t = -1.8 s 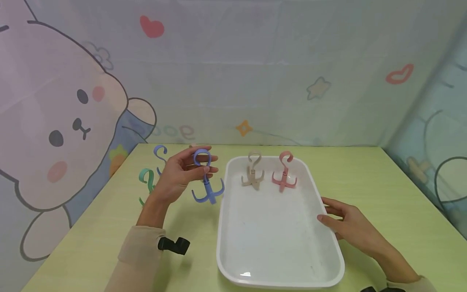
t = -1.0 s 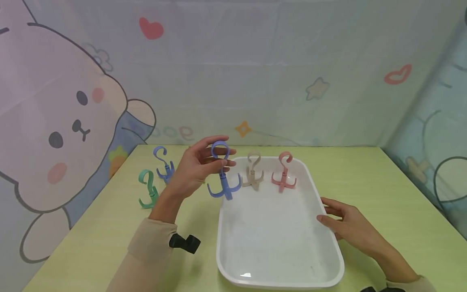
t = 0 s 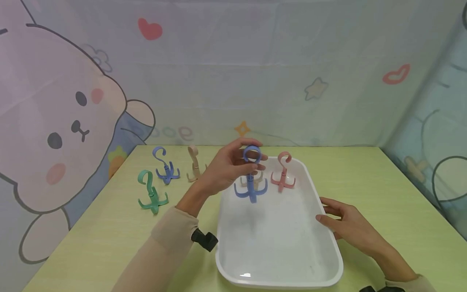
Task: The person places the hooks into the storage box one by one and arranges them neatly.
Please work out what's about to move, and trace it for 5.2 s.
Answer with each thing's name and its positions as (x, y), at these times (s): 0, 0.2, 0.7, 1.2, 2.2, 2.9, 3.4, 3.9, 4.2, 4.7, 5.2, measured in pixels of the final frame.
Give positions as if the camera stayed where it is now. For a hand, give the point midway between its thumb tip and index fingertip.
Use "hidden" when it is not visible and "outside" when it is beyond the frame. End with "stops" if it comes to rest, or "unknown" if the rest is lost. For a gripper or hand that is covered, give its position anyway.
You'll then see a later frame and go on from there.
blue plastic four-prong hook: (250, 180) (254, 180) (262, 183) (270, 184) (281, 194) (285, 195) (287, 195) stops
left hand: (256, 156) (260, 156) (269, 159) (278, 162) (290, 174) (293, 176) (295, 177) (298, 179) (299, 180) (294, 175) (282, 163)

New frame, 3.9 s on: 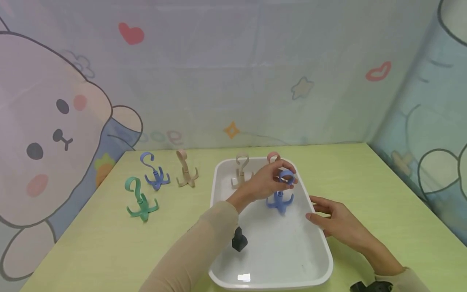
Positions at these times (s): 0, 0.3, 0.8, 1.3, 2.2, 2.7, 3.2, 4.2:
left hand: (288, 179) (289, 180) (283, 175) (271, 164) (242, 157) (224, 157) (213, 159) (202, 161)

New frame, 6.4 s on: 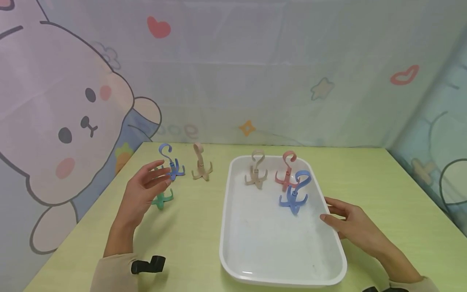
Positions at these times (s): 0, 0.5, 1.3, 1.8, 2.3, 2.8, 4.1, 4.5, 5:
green plastic four-prong hook: (159, 195) (159, 195) (159, 195) (159, 195) (159, 195) (158, 189) (160, 191) (162, 188) (166, 184)
left hand: (171, 169) (158, 171) (142, 168) (146, 165) (155, 166) (160, 165) (166, 168) (167, 164) (171, 160)

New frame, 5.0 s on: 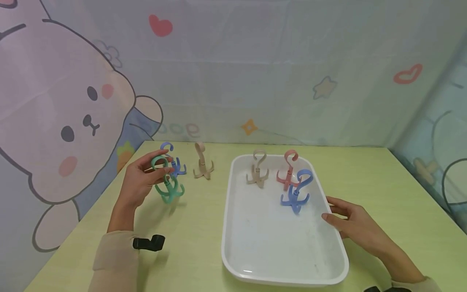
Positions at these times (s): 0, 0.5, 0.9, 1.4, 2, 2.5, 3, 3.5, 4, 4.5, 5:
green plastic four-prong hook: (168, 182) (174, 180) (178, 179) (182, 178) (190, 175) (200, 175) (211, 176) (216, 174) (224, 176) (234, 180) (243, 179)
left hand: (173, 158) (179, 156) (182, 155) (185, 152) (193, 149) (205, 148) (217, 150) (223, 148) (232, 151) (242, 155) (252, 156)

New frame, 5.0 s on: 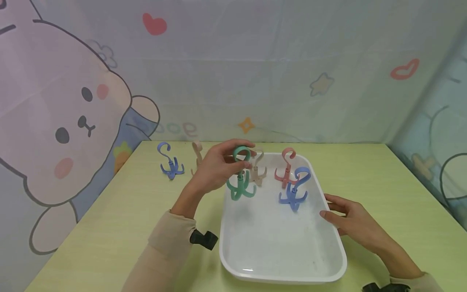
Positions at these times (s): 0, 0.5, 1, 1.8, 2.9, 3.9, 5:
green plastic four-prong hook: (240, 178) (250, 180) (255, 182) (261, 186) (260, 191) stops
left hand: (249, 155) (258, 159) (264, 161) (270, 167) (268, 172) (269, 175) (259, 157)

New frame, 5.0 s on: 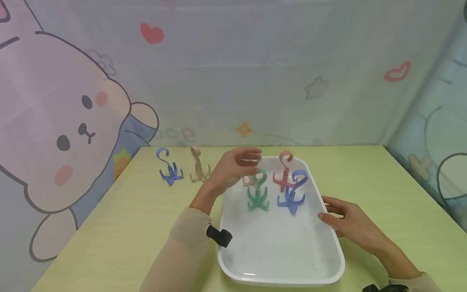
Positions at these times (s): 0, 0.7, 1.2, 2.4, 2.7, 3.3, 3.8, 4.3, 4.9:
left hand: (257, 160) (233, 151) (221, 153) (196, 151) (192, 152) (186, 151) (187, 145) (194, 146) (196, 147)

